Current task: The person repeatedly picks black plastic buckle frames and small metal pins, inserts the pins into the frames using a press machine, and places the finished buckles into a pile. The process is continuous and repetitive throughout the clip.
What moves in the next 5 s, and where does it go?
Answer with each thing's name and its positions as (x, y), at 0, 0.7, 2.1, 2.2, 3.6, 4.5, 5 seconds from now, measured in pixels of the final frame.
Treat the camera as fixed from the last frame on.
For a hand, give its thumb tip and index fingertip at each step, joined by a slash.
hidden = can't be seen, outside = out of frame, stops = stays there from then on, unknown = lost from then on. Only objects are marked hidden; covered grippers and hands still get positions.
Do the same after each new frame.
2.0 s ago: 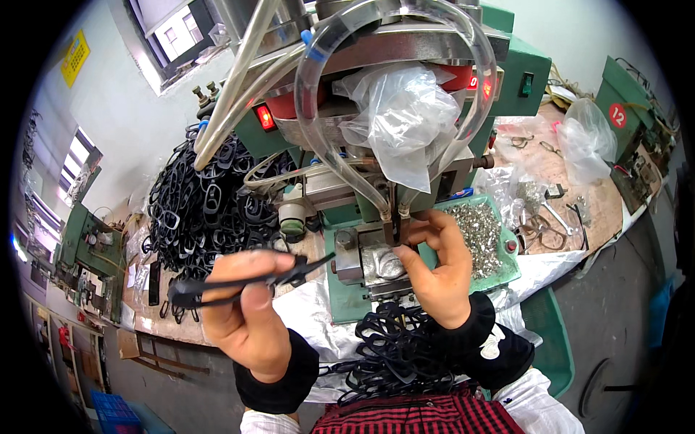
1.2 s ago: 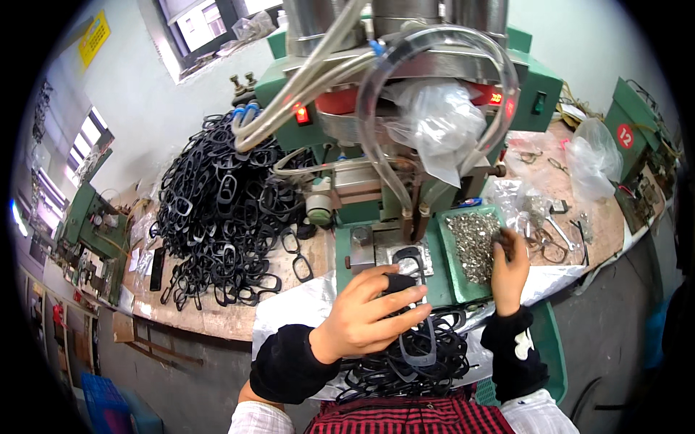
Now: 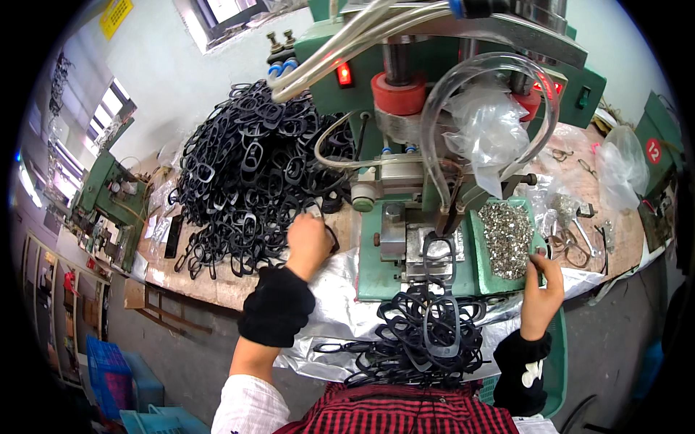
black plastic eyeglass frame: (324, 230) (348, 213) (438, 294) (437, 295) (439, 295) hidden hidden
black plastic eyeglass frame: hidden hidden hidden hidden (289, 228) (299, 221) (320, 277)
left hand: (321, 232)/(319, 231) (355, 263)/(350, 253) (429, 304)/(461, 293) (428, 305)/(460, 293) (285, 222)/(282, 224) (282, 210)/(285, 206) (311, 287)/(312, 252)
right hand: (533, 266)/(536, 260) (451, 232)/(477, 194) (517, 236)/(522, 233) (516, 238)/(520, 235) (499, 256)/(501, 243) (468, 234)/(474, 218) (467, 236)/(469, 211)

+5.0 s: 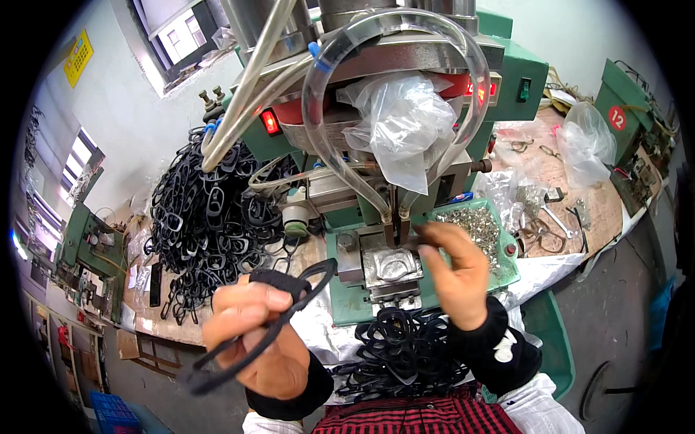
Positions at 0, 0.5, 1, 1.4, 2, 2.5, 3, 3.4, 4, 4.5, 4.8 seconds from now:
black plastic eyeglass frame: (266, 323) (350, 272) (403, 315) (405, 314) (405, 314) (405, 314) hidden hidden hidden hidden hidden
black plastic eyeglass frame: hidden hidden (282, 258) (282, 258) (269, 261) (281, 278) (281, 260) (376, 298) (401, 311) stops
black plastic eyeglass frame: hidden hidden (247, 317) (247, 317) (247, 317) (247, 317) (247, 317) (247, 317) (247, 317) (247, 317) (257, 290)
left hand: (262, 333)/(256, 302) (337, 302)/(343, 301) (396, 324)/(414, 313) (415, 397)/(406, 367) (281, 271)/(275, 271) (254, 261)/(264, 267) (269, 268)/(277, 253) (397, 365)/(362, 332) (411, 368)/(389, 350) (239, 333)/(228, 321) (256, 296)/(253, 291)
right hand: (424, 252)/(422, 226) (406, 276)/(412, 218) (457, 253)/(461, 237) (487, 237)/(489, 232) (496, 253)/(494, 248) (418, 248)/(428, 223) (399, 256)/(414, 210) (421, 273)/(424, 224) (452, 233)/(452, 225) (482, 228)/(480, 219) (502, 253)/(502, 246)

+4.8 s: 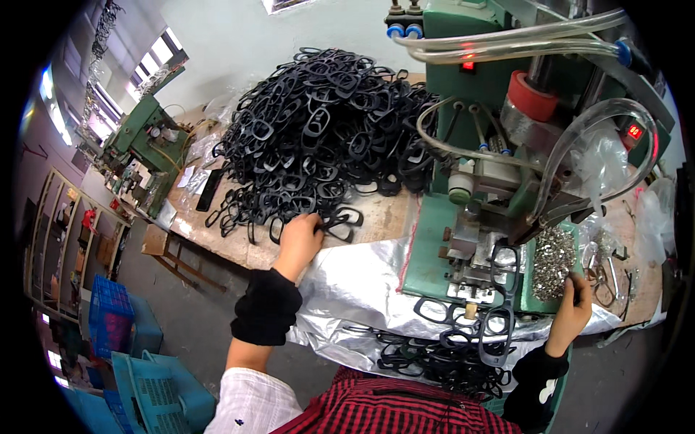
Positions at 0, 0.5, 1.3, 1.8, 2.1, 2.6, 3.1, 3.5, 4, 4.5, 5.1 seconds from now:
black plastic eyeglass frame: (331, 226) (395, 230) (504, 303) (502, 301) (502, 301) (502, 301) (502, 301) hidden hidden hidden hidden
black plastic eyeglass frame: hidden hidden hidden hidden hidden (334, 191) (385, 215) (490, 288) (501, 305) stops
black plastic eyeglass frame: hidden hidden hidden hidden hidden hidden hidden hidden hidden (277, 161) (345, 159)
left hand: (322, 231)/(322, 225) (376, 200)/(386, 211) (507, 287)/(505, 306) (440, 301)/(437, 298) (275, 206)/(268, 197) (331, 194)/(334, 185) (379, 220)/(385, 205) (481, 302)/(503, 295) (490, 313)/(510, 305) (286, 171)/(287, 170) (343, 163)/(350, 156)
right hand: (570, 283)/(572, 277) (517, 247)/(543, 217) (550, 270)/(559, 259) (562, 260)/(566, 250) (562, 254)/(565, 248) (564, 294)/(567, 287) (517, 245)/(542, 218) (524, 264)/(538, 229) (559, 267)/(563, 261) (561, 258)/(563, 249) (555, 275)/(560, 269)

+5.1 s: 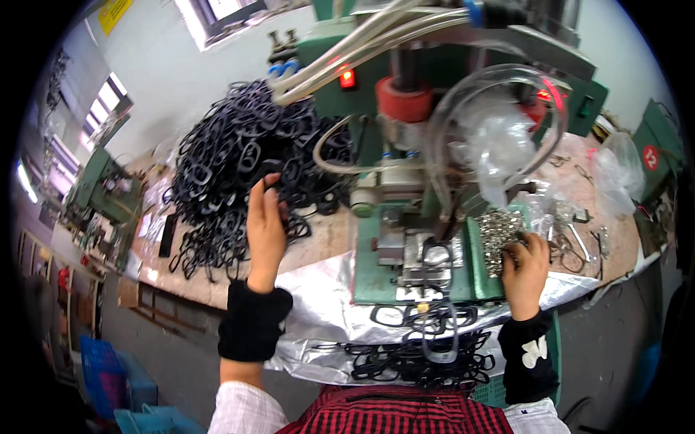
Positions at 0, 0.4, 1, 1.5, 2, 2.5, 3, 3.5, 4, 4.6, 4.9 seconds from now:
black plastic eyeglass frame: (274, 190) (311, 278) (317, 254) (424, 324) (443, 299) (440, 301) (440, 301) (440, 301) hidden hidden hidden
black plastic eyeglass frame: hidden hidden hidden hidden hidden hidden (258, 211) (305, 237) (442, 281) (439, 299) (440, 299)
left hand: (274, 193)/(280, 185) (262, 232)/(294, 266) (266, 244)/(325, 249) (394, 276)/(417, 296) (450, 280)/(454, 299) (307, 261)/(305, 260) (268, 219)/(264, 218) (274, 225)/(276, 239) (462, 329)/(441, 335) (428, 352)/(412, 337) (202, 237)/(198, 229)
right hand: (511, 257)/(514, 249) (513, 251)/(517, 247) (446, 239)/(465, 220) (465, 260)/(470, 223) (488, 246)/(489, 236) (521, 233)/(521, 227) (529, 279)/(532, 273) (452, 241)/(476, 212) (478, 255)/(481, 229) (490, 237)/(494, 233) (513, 247)/(517, 242)

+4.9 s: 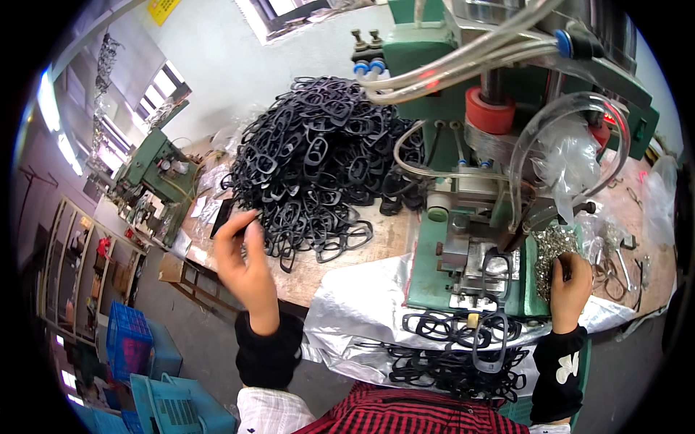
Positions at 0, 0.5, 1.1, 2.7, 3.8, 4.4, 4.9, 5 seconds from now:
black plastic eyeglass frame: (344, 241) (337, 241) (364, 221) (493, 304) hidden hidden hidden hidden
black plastic eyeglass frame: hidden hidden hidden (293, 203) (462, 301) (492, 311) stops
black plastic eyeglass frame: hidden hidden hidden hidden hidden hidden (255, 218) (269, 217)
left hand: (263, 228)/(259, 220) (336, 242)/(324, 247) (344, 219)/(350, 209) (311, 209)/(305, 209) (449, 323)/(463, 315) (481, 318)/(503, 310) (274, 216)/(265, 220) (283, 217)/(273, 223)
right hand: (562, 264)/(566, 259) (564, 273)/(568, 265) (505, 248)/(526, 215) (553, 258)/(557, 249) (507, 274)/(522, 228) (564, 265)/(566, 258) (558, 258)/(561, 249) (558, 263)/(561, 255)

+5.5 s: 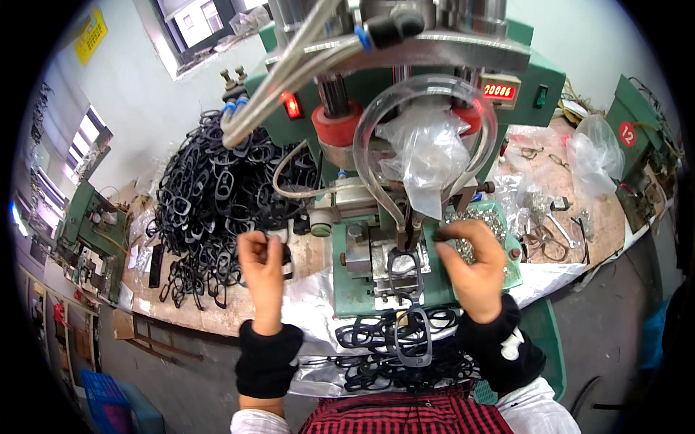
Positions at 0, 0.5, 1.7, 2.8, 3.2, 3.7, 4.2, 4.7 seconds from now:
black plastic eyeglass frame: (271, 247) (259, 264) (410, 305) (410, 305) hidden hidden hidden hidden
black plastic eyeglass frame: hidden hidden hidden (279, 246) (395, 316) (405, 300) (408, 307) (408, 307)
black plastic eyeglass frame: hidden hidden hidden hidden hidden hidden (200, 262) (230, 226)
left hand: (272, 241)/(266, 243) (257, 275)/(261, 256) (192, 270)/(186, 268) (271, 251)/(278, 241) (394, 321)/(409, 310) (406, 325)/(420, 311) (218, 268)/(212, 262) (230, 239)/(227, 238)
right hand: (441, 250)/(447, 236) (409, 249)/(431, 210) (495, 236)/(498, 228) (415, 247)/(435, 211) (453, 256)/(453, 237) (472, 241)/(471, 232) (478, 237)/(477, 229) (479, 268)/(477, 257)

